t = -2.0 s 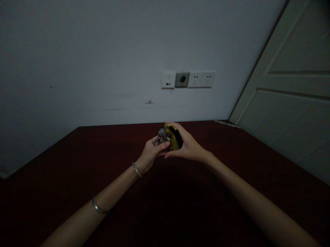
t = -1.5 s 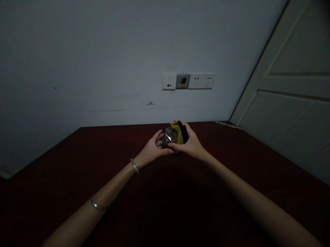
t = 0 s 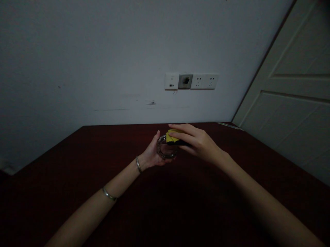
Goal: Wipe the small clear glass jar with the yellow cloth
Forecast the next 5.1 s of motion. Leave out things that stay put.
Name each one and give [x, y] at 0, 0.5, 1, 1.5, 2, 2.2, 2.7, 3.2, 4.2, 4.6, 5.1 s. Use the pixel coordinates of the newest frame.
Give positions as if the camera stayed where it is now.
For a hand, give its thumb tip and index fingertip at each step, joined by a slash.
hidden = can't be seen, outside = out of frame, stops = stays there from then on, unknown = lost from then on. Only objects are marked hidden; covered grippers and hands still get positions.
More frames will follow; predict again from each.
small clear glass jar: [167, 148] [167, 148] [165, 145] [161, 140] [162, 139] [162, 140] [166, 141] [170, 139] [165, 145] [164, 143] [164, 138]
yellow and black cloth: [174, 138] [173, 141] [180, 136] [183, 139] [184, 144] [183, 145] [170, 155] [171, 153] [182, 141] [177, 145] [165, 153]
left hand: [160, 131]/[175, 146] [163, 132]/[172, 147] [159, 130]/[181, 148] [158, 130]/[172, 141] [158, 132]/[171, 140] [158, 132]/[168, 140] [161, 132]/[169, 139] [167, 133]/[173, 144] [157, 133]/[174, 146] [157, 132]/[173, 143] [156, 129]/[172, 136]
right hand: [177, 146]/[168, 136] [178, 145]/[165, 137] [178, 138]/[169, 133] [179, 140]/[173, 131] [179, 147]/[174, 143] [178, 149]/[174, 146] [172, 161]/[166, 157] [173, 157]/[167, 153] [181, 146]/[174, 140] [180, 150]/[172, 144] [168, 155]/[161, 153]

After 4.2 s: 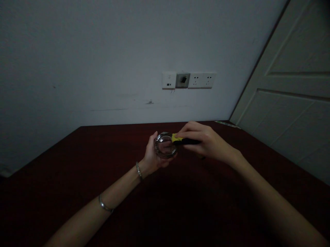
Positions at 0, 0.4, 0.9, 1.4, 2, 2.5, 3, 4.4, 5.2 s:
small clear glass jar: [165, 145] [164, 143] [164, 137] [169, 136] [167, 143] [161, 138] [167, 151] hidden [161, 144]
yellow and black cloth: [182, 140] [178, 144] [166, 152] [162, 152] [177, 137] [167, 151] [165, 145] [174, 146] [178, 139]
left hand: [157, 132]/[174, 145] [157, 131]/[173, 142] [156, 129]/[172, 135] [160, 130]/[173, 141] [160, 130]/[176, 143] [154, 129]/[169, 135] [160, 132]/[171, 147] unknown
right hand: [182, 145]/[174, 140] [180, 149]/[172, 143] [169, 154]/[162, 152] [168, 155]/[158, 149] [185, 138]/[172, 133] [172, 152]/[163, 149] [172, 147]/[161, 142] [161, 162]/[156, 148] [169, 149]/[162, 140]

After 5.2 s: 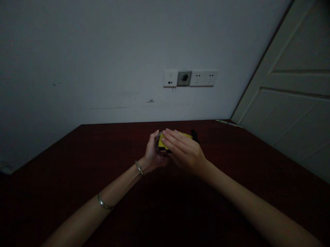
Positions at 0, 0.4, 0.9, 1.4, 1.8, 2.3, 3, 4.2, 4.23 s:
small clear glass jar: [159, 144] [164, 135] [162, 138] [162, 145] [166, 136] [165, 137] [166, 152] [160, 138] [160, 138]
yellow and black cloth: [177, 140] [172, 147] [178, 142] [172, 145] [174, 146] [174, 148] [171, 145] [180, 143] [180, 143]
left hand: [157, 131]/[166, 142] [157, 127]/[170, 137] [157, 130]/[169, 138] [160, 131]/[169, 146] [159, 129]/[171, 139] [158, 129]/[169, 140] [163, 135]/[169, 152] [152, 127]/[168, 138] [152, 127]/[168, 138]
right hand: [168, 151]/[161, 141] [162, 159]/[154, 152] [170, 155]/[160, 147] [174, 153]/[166, 143] [166, 162]/[158, 154] [163, 162]/[156, 154] [171, 150]/[163, 141] [176, 159]/[165, 153] [176, 160]/[165, 153]

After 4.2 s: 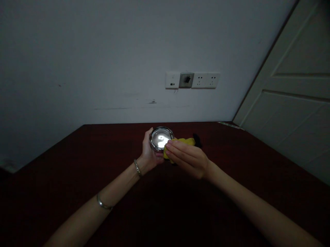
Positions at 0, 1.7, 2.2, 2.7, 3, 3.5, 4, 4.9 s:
small clear glass jar: [161, 139] [170, 139] [168, 150] [162, 142] [167, 141] [165, 150] [164, 149] [156, 136]
yellow and black cloth: [181, 145] [177, 147] [174, 144] [173, 147] [173, 152] [175, 144] [171, 146] [173, 147]
left hand: [153, 128]/[169, 139] [164, 132]/[169, 146] [164, 135]/[171, 150] [156, 130]/[168, 144] [159, 131]/[171, 143] [161, 136]/[171, 152] [159, 135]/[167, 152] [145, 124]/[167, 133]
right hand: [177, 162]/[165, 154] [172, 164]/[160, 156] [176, 153]/[168, 142] [176, 154]/[166, 146] [166, 167]/[157, 159] [174, 154]/[165, 145] [174, 151]/[165, 141] [176, 152]/[168, 145]

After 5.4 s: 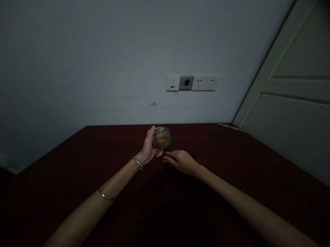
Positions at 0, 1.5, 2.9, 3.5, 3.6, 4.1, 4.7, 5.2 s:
small clear glass jar: [162, 138] [172, 140] [230, 152] [228, 154] [228, 154] [228, 154] [222, 157] [222, 157]
left hand: [154, 126]/[166, 139] [171, 150]/[167, 122] [237, 163]/[221, 135] [236, 166]/[221, 143] [235, 166]/[221, 144] [234, 166]/[218, 140] [213, 145]/[201, 125] [155, 145]/[159, 142]
right hand: [165, 158]/[165, 159] [176, 155]/[171, 134] [238, 164]/[228, 148] [235, 167]/[226, 150] [235, 167]/[226, 150] [233, 166]/[226, 148] [238, 155]/[234, 133] [178, 153]/[174, 144]

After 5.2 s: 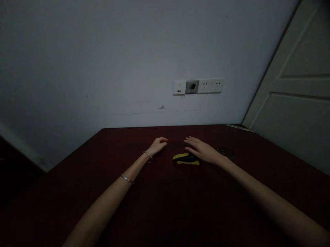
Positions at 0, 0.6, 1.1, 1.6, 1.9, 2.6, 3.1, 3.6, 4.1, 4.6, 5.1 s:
small clear glass jar: [226, 152] [226, 152] [226, 152] [226, 152] [226, 152] [224, 151] [222, 151] [223, 153] [220, 151] [168, 139] [133, 155]
left hand: [166, 143]/[168, 141] [168, 149]/[166, 145] [171, 152]/[168, 146] stops
right hand: [186, 149]/[182, 142] [191, 147]/[187, 144] [190, 150]/[186, 146] [201, 149]/[195, 139] [219, 143]/[216, 132] [218, 154]/[217, 135] [217, 157]/[216, 138] [219, 160]/[218, 138] [216, 156]/[216, 135] [166, 150]/[163, 125] [133, 165]/[130, 139]

